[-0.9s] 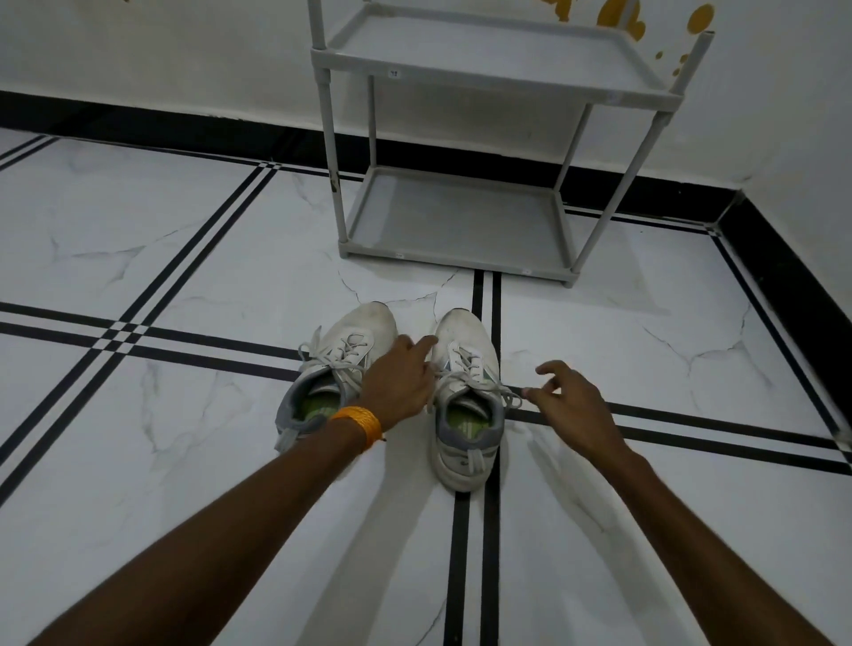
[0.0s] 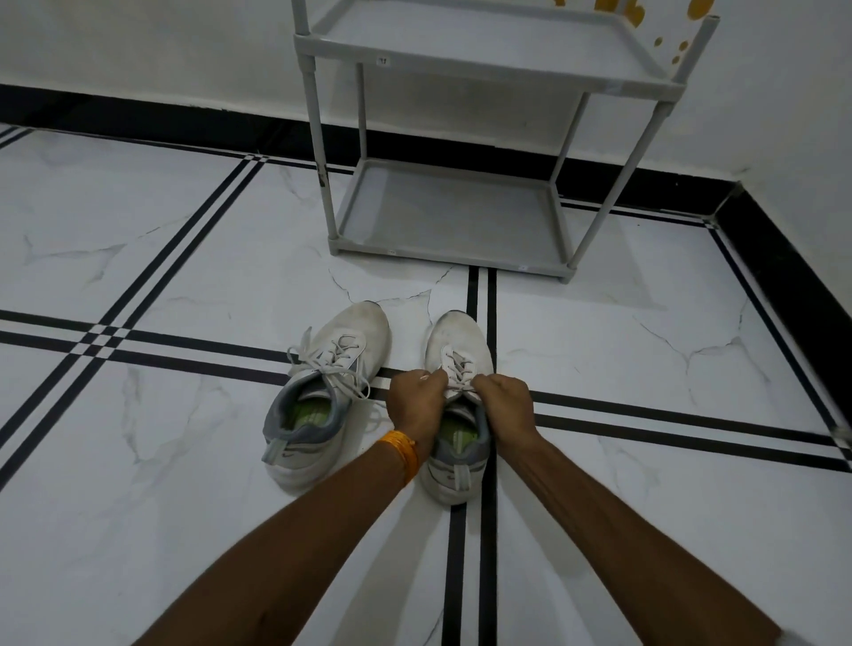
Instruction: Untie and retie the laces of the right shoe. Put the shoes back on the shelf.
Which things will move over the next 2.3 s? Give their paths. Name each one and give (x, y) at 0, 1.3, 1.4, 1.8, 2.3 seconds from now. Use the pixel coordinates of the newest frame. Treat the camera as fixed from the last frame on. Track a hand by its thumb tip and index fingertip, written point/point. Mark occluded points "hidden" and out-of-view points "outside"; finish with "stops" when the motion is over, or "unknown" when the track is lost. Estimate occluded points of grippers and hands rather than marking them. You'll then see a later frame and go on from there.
white sneaker with green insole: (326, 390) (365, 368) (376, 351) (415, 144) outside
white sneaker with green insole: (457, 404) (437, 377) (444, 367) (504, 211) outside
left hand: (442, 375)/(444, 396) (359, 375)/(349, 360) (365, 361)/(359, 344) (387, 214)/(382, 188) outside
right hand: (472, 378)/(473, 403) (456, 375)/(452, 374) (466, 368)/(460, 368) (543, 222)/(530, 212) outside

